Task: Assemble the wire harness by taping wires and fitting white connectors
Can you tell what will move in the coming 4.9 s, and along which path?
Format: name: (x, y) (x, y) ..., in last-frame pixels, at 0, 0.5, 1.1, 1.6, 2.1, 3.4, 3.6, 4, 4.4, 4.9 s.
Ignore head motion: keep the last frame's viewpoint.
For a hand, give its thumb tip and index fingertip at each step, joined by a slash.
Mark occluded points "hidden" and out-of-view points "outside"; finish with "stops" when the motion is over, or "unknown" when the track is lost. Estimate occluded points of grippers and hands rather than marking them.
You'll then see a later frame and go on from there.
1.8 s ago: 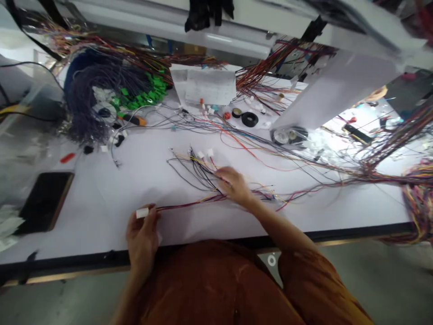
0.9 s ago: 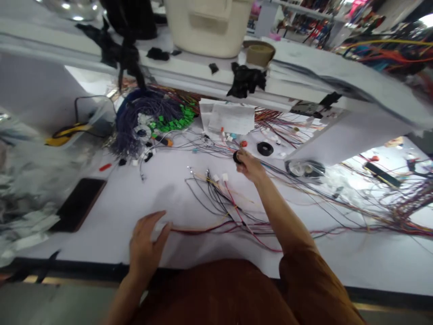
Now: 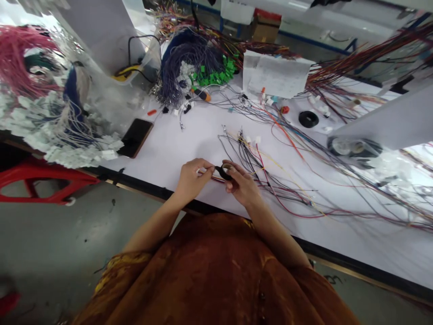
wire harness with white connectors: (250, 187) (246, 187) (247, 182) (243, 180) (242, 180) (247, 182) (244, 179) (251, 180) (253, 181) (252, 175)
small black tape roll: (224, 172) (219, 162) (217, 163) (214, 169) (210, 181) (221, 165) (212, 172) (216, 166) (226, 173) (224, 166)
left hand: (213, 167)/(212, 171) (198, 169)/(197, 167) (203, 168)/(201, 165) (205, 167)/(202, 165) (206, 173)/(203, 166) (209, 171)/(200, 170) (207, 164)/(198, 165) (214, 174)/(212, 173) (209, 168)/(205, 171) (215, 173)/(214, 169)
right hand: (229, 169)/(224, 164) (220, 160)/(220, 157) (217, 162)/(218, 158) (209, 172)/(211, 163) (208, 189)/(205, 177) (220, 163)/(218, 161) (212, 193)/(206, 186) (214, 163)/(214, 162) (223, 174)/(220, 168) (236, 160)/(238, 171)

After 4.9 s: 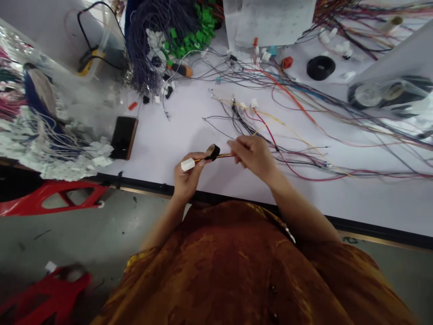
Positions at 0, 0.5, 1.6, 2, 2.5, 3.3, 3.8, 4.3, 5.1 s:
wire harness with white connectors: (250, 155) (254, 158) (259, 155) (254, 157) (258, 156) (258, 158) (256, 156) (250, 157) (254, 153)
small black tape roll: (212, 152) (226, 146) (236, 150) (222, 159) (240, 145) (236, 155) (245, 156) (234, 149) (237, 156)
left hand: (207, 162)/(206, 157) (204, 159)/(205, 160) (218, 159)/(217, 154) (217, 146)/(219, 151) (221, 163)/(222, 163) (230, 171)/(232, 169) (230, 149)/(228, 152) (230, 157)/(229, 155) (231, 149)/(226, 152)
right hand: (228, 142)/(233, 155) (224, 136)/(221, 140) (236, 144)/(231, 145) (229, 171)/(223, 163) (234, 141)/(232, 144) (231, 150)/(234, 150) (243, 153)/(239, 150) (248, 160)/(247, 160) (239, 173)/(233, 166)

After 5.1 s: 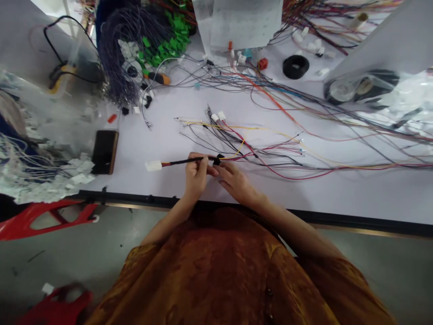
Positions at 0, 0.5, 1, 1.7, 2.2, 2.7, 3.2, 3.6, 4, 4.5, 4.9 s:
wire harness with white connectors: (233, 158) (231, 160) (232, 159) (233, 158) (236, 157) (233, 158) (240, 158) (236, 159) (240, 156) (245, 153) (248, 160)
small black tape roll: (217, 162) (228, 146) (226, 162) (240, 149) (229, 159) (241, 146) (236, 152) (239, 148) (252, 152) (241, 164) (246, 154)
left hand: (209, 156)/(206, 158) (215, 169)/(217, 167) (212, 158)/(210, 158) (228, 162)/(226, 159) (226, 155)/(223, 154) (227, 165)/(226, 164) (231, 161)/(228, 156) (230, 167)/(231, 166) (240, 158)/(235, 156) (240, 149)/(232, 152) (245, 162)/(241, 158)
right hand: (221, 179)/(215, 172) (227, 144)/(224, 142) (230, 167)/(224, 162) (243, 143)/(238, 141) (236, 175)/(230, 164) (240, 142)/(234, 140) (245, 162)/(239, 159) (238, 144)/(232, 143) (255, 147)/(251, 144) (240, 174)/(237, 160) (254, 156)/(249, 158)

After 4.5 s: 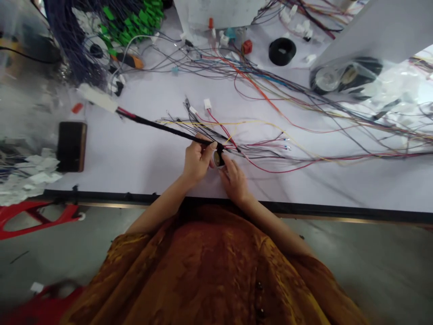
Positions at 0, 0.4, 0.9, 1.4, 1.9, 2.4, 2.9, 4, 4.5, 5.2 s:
wire harness with white connectors: (223, 147) (226, 154) (223, 156) (226, 154) (225, 150) (226, 149) (228, 154) (221, 151) (220, 154) (222, 165)
small black tape roll: (219, 159) (220, 148) (216, 147) (222, 145) (229, 160) (231, 152) (239, 157) (265, 121) stops
left hand: (217, 143)/(210, 146) (222, 156)/(219, 152) (221, 163)/(222, 162) (221, 164)/(221, 164) (218, 144)/(213, 145) (227, 144)/(222, 147) (231, 156)/(220, 156) (216, 148)/(214, 149) (216, 148)/(212, 151) (206, 169)/(210, 165)
right hand: (221, 168)/(218, 154) (232, 150)/(228, 152) (212, 140)/(216, 145) (223, 137)/(223, 135) (234, 156)/(229, 149) (225, 157)/(230, 145) (235, 157)/(230, 154) (222, 151)/(223, 150) (221, 157)/(219, 156) (235, 148)/(236, 149)

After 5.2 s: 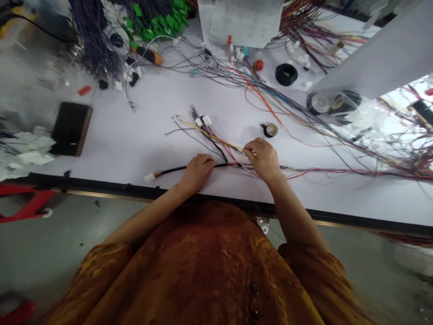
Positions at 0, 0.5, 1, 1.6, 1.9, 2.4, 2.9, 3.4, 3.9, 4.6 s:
left hand: (214, 166)/(218, 163) (213, 164)/(217, 164) (226, 167)/(234, 164) (222, 163)/(232, 164) (223, 163)/(233, 162) (223, 164)/(232, 164) (226, 159)/(231, 157) (236, 147)/(231, 140) (232, 148)/(233, 145) (204, 148)/(206, 147)
right hand: (245, 149)/(244, 151) (245, 167)/(244, 167) (243, 153)/(239, 157) (260, 159)/(248, 157) (305, 135)/(294, 136) (285, 145)/(283, 139) (241, 156)/(238, 156) (246, 155)/(251, 166) (256, 149)/(247, 160) (263, 148)/(264, 154)

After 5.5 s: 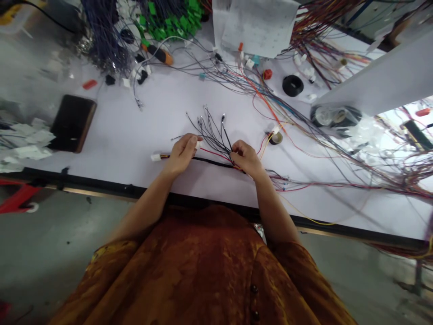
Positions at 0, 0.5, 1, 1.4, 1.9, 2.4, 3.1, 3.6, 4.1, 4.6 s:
wire harness with white connectors: (229, 164) (224, 162) (221, 161) (223, 162) (224, 166) (229, 166) (231, 167) (230, 171) (233, 173) (249, 168)
left hand: (196, 136)/(202, 143) (193, 131)/(197, 144) (193, 131)/(198, 142) (196, 132)/(201, 144) (203, 138)/(204, 148) (206, 140)/(203, 150) (200, 141)/(198, 146) (195, 165)/(197, 163) (186, 68)/(187, 72) (201, 53)/(195, 58)
right hand: (232, 154)/(232, 153) (210, 141)/(212, 143) (212, 146)/(214, 150) (209, 148)/(210, 155) (205, 150)/(207, 158) (207, 153)/(207, 158) (213, 159)/(210, 159) (211, 168)/(208, 164) (222, 177)/(215, 168) (282, 152)/(276, 148)

